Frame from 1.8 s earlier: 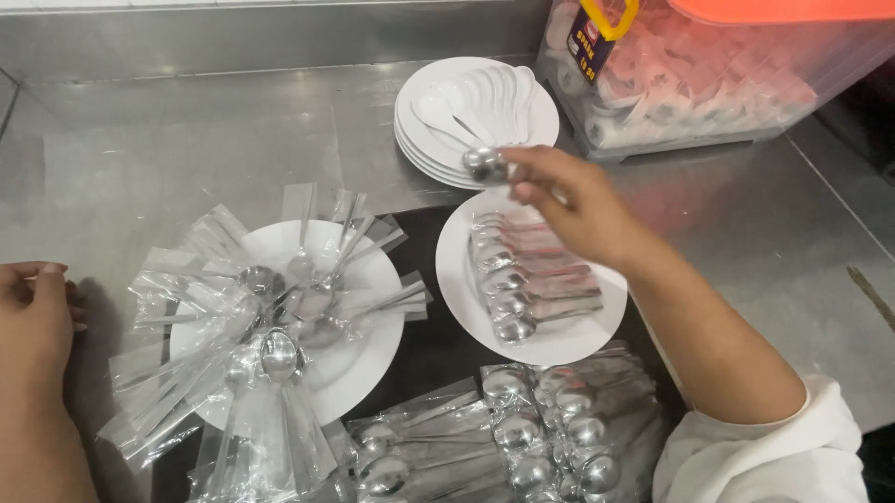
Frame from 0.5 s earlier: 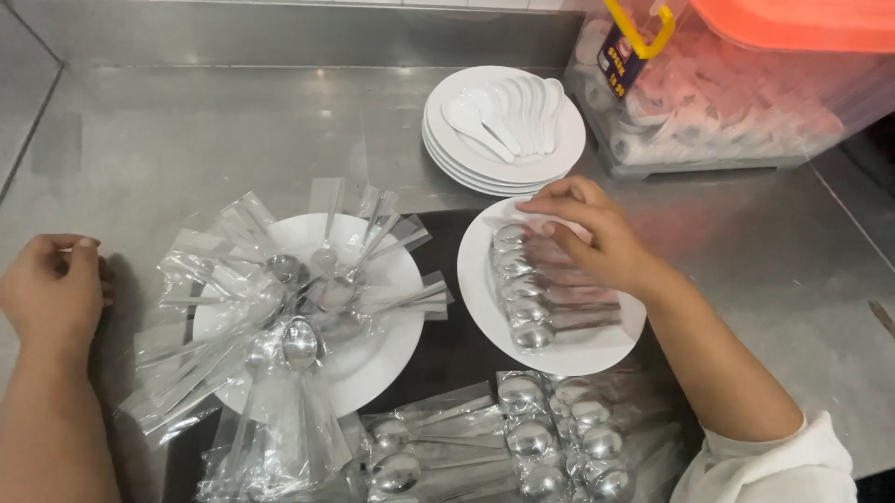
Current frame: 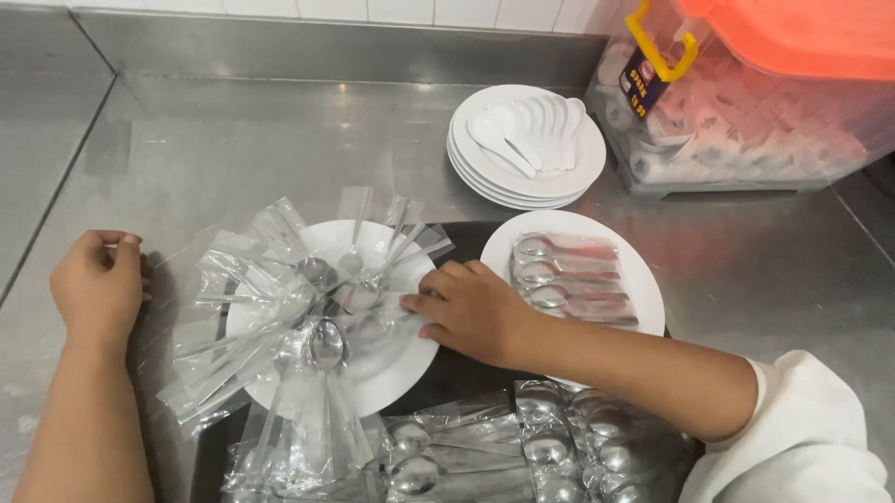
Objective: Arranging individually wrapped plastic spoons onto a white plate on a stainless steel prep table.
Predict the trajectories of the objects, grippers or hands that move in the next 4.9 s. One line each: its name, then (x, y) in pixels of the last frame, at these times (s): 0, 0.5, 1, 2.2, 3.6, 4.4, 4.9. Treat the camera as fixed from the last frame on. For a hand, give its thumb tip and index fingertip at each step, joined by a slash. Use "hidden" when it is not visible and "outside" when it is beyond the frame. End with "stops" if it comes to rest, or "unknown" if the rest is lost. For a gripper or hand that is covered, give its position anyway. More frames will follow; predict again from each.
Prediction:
clear-wrapped silver spoon: (401, 310) (502, 231) (560, 223) (561, 230) stops
clear-wrapped silver spoon: (403, 317) (403, 317) (403, 317) (392, 319) (594, 300) (588, 316) (612, 282)
right hand: (427, 330)/(406, 297) (545, 234)/(516, 223) (571, 220)/(550, 206) (456, 337)/(414, 324) (639, 283)/(643, 278) (636, 310)/(625, 318) (660, 284)/(649, 289)

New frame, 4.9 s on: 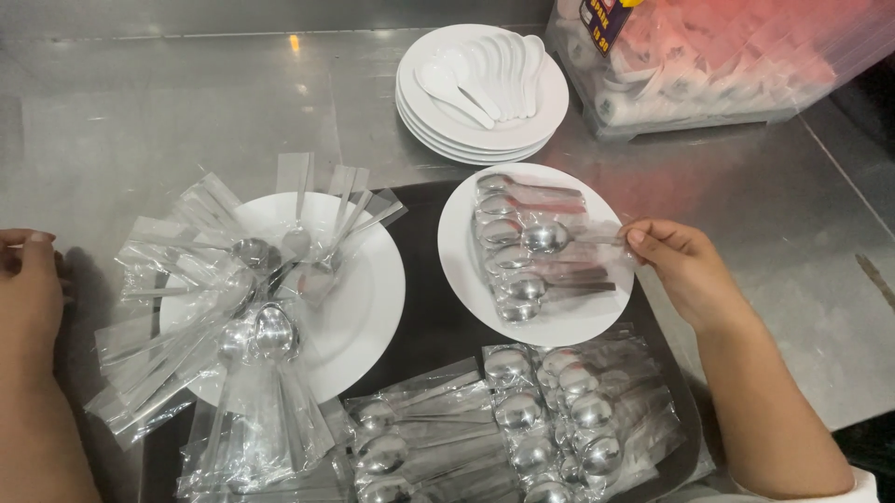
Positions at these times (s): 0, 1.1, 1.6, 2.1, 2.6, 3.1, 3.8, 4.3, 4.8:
clear-wrapped silver spoon: (580, 239) (540, 238) (537, 237) hidden hidden hidden hidden hidden hidden
clear-wrapped silver spoon: (336, 221) (336, 221) (336, 221) (336, 221) (336, 221) (336, 221) (338, 262) (540, 168) (529, 207)
left hand: (35, 243)/(48, 241) (38, 241)/(48, 242) (42, 240)/(54, 242) (42, 241)/(52, 246) (41, 240)/(55, 247) (54, 238)/(60, 240) (32, 235)/(47, 238) stops
right hand: (629, 237)/(619, 244) (546, 297)/(514, 268) (549, 295)/(521, 245) (534, 204)/(512, 169) (540, 209)/(513, 172) (520, 283)/(498, 283) (353, 268)/(343, 264) (560, 167)/(543, 168) (533, 220)/(507, 204)

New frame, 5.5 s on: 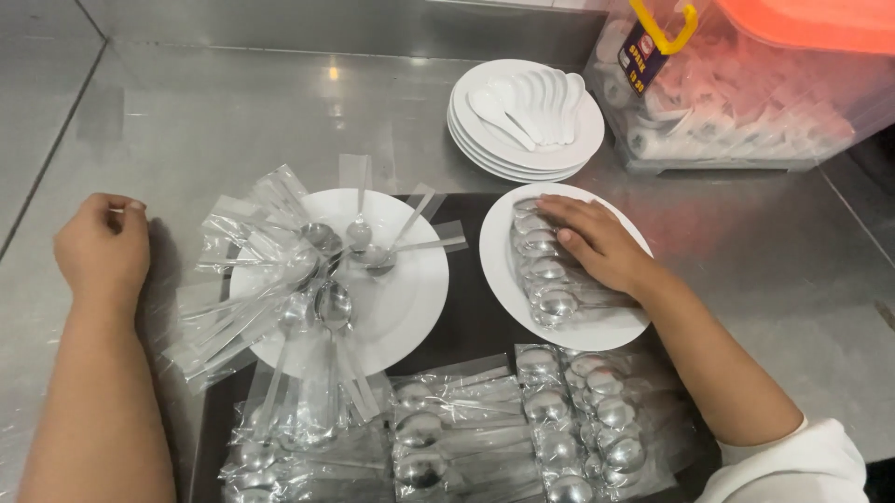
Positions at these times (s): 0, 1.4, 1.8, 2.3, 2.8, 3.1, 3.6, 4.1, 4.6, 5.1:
clear-wrapped silver spoon: (406, 226) (497, 204) (580, 199) (566, 209) (568, 222) (568, 222) (568, 222) (568, 222) (568, 222) hidden
clear-wrapped silver spoon: (413, 247) (413, 247) (413, 247) (413, 247) (413, 247) (413, 247) (416, 274) (418, 280) (575, 177) (557, 205)
right hand: (559, 231)/(536, 205) (535, 207)/(493, 193) (599, 207)/(570, 184) (576, 221)/(545, 205) (580, 220)/(543, 197) (577, 216)/(546, 196) (496, 278)/(443, 258) (462, 275)/(447, 273) (622, 188)/(603, 179) (586, 204)/(562, 197)

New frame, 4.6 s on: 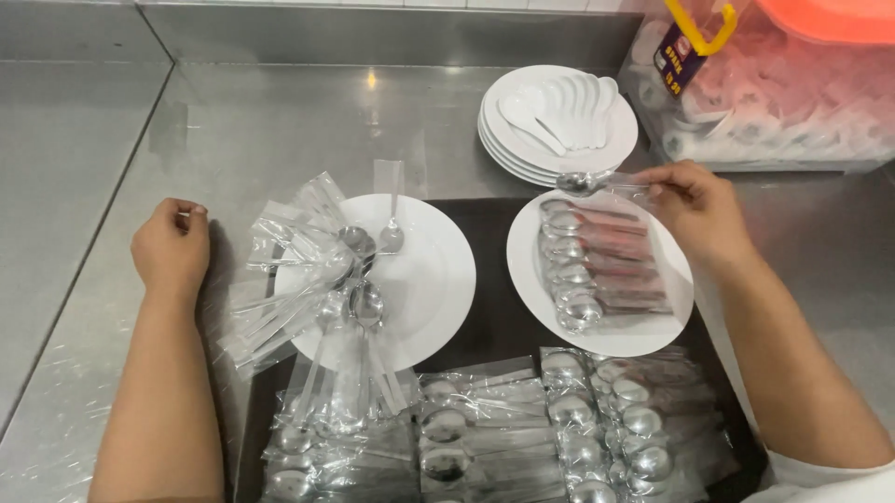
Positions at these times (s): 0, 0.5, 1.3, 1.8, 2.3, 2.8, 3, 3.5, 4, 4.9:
clear-wrapped silver spoon: (604, 182) (587, 210) (581, 213) (591, 209) stops
clear-wrapped silver spoon: (378, 349) (378, 349) (378, 349) (378, 349) (403, 339) (560, 250) (622, 255) (609, 289) (611, 292) (619, 299)
right hand: (654, 192)/(633, 184) (618, 208)/(593, 202) (579, 225)/(557, 202) (392, 433)/(340, 395) (405, 414)/(374, 389) (617, 229)/(617, 222) (692, 232)/(709, 235) (665, 277)/(685, 275) (666, 289)/(672, 281) (400, 420)/(357, 386)

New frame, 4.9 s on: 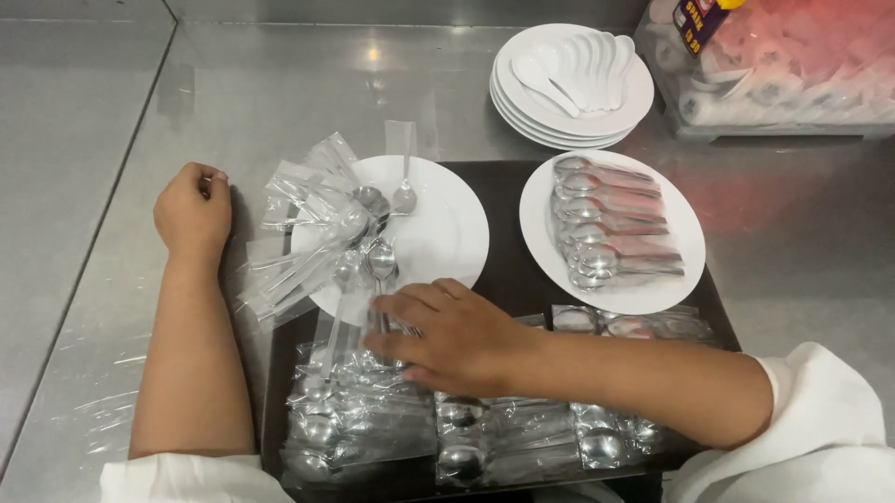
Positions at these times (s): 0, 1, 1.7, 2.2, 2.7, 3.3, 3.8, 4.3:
clear-wrapped silver spoon: (383, 291) (399, 289) (522, 244) (510, 267) (515, 283) (528, 269) (614, 223) (614, 230)
left hand: (214, 181)/(220, 184) (216, 176)/(220, 181) (468, 246)/(472, 203) (483, 270)/(500, 256) (493, 288)/(509, 274) (483, 276)/(499, 261) (420, 259)/(434, 231) (404, 316)/(417, 301)
right hand: (412, 373)/(371, 340) (414, 364)/(392, 335) (591, 205)/(577, 207) (549, 253)/(543, 217) (531, 271)/(527, 258) (575, 248)/(563, 244) (649, 208)/(643, 217) (637, 217)/(642, 209)

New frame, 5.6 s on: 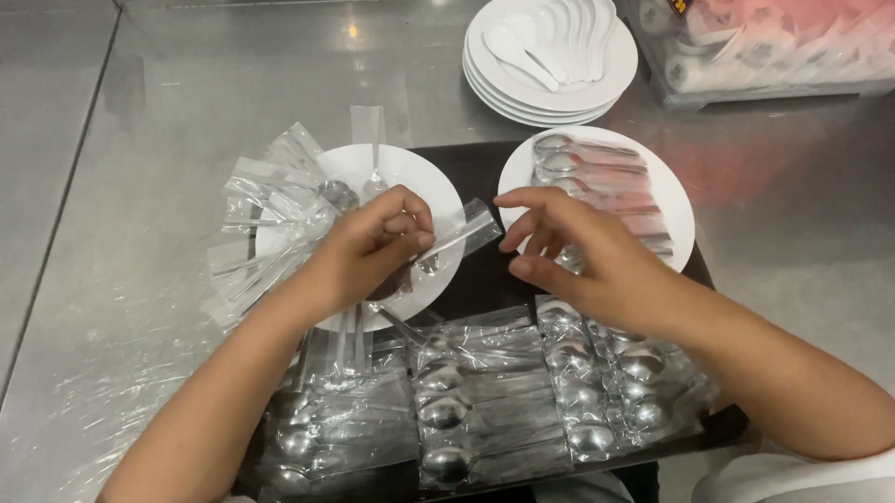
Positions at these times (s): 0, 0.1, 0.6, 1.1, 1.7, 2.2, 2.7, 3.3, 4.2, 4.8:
clear-wrapped silver spoon: (447, 240) (447, 259) (481, 266) (596, 174) (597, 183) stops
clear-wrapped silver spoon: (392, 319) (392, 319) (392, 319) (392, 319) (396, 313) (399, 307) (413, 230) (438, 298) (588, 161) (594, 161)
left hand: (426, 239)/(425, 236) (430, 250)/(435, 243) (427, 269)/(440, 265) (383, 318)/(402, 290) (383, 322)/(386, 310) (387, 312)/(393, 303) (414, 233)/(407, 232) (441, 276)/(455, 275) (376, 263)/(352, 243) (381, 246)/(366, 253)
right hand: (517, 270)/(501, 204) (491, 274)/(482, 201) (542, 236)/(534, 228) (654, 166)/(643, 164) (635, 176)/(641, 170) (635, 176)/(644, 163) (671, 144)/(675, 130) (492, 255)/(480, 260) (626, 164)/(626, 154) (629, 155)/(627, 154)

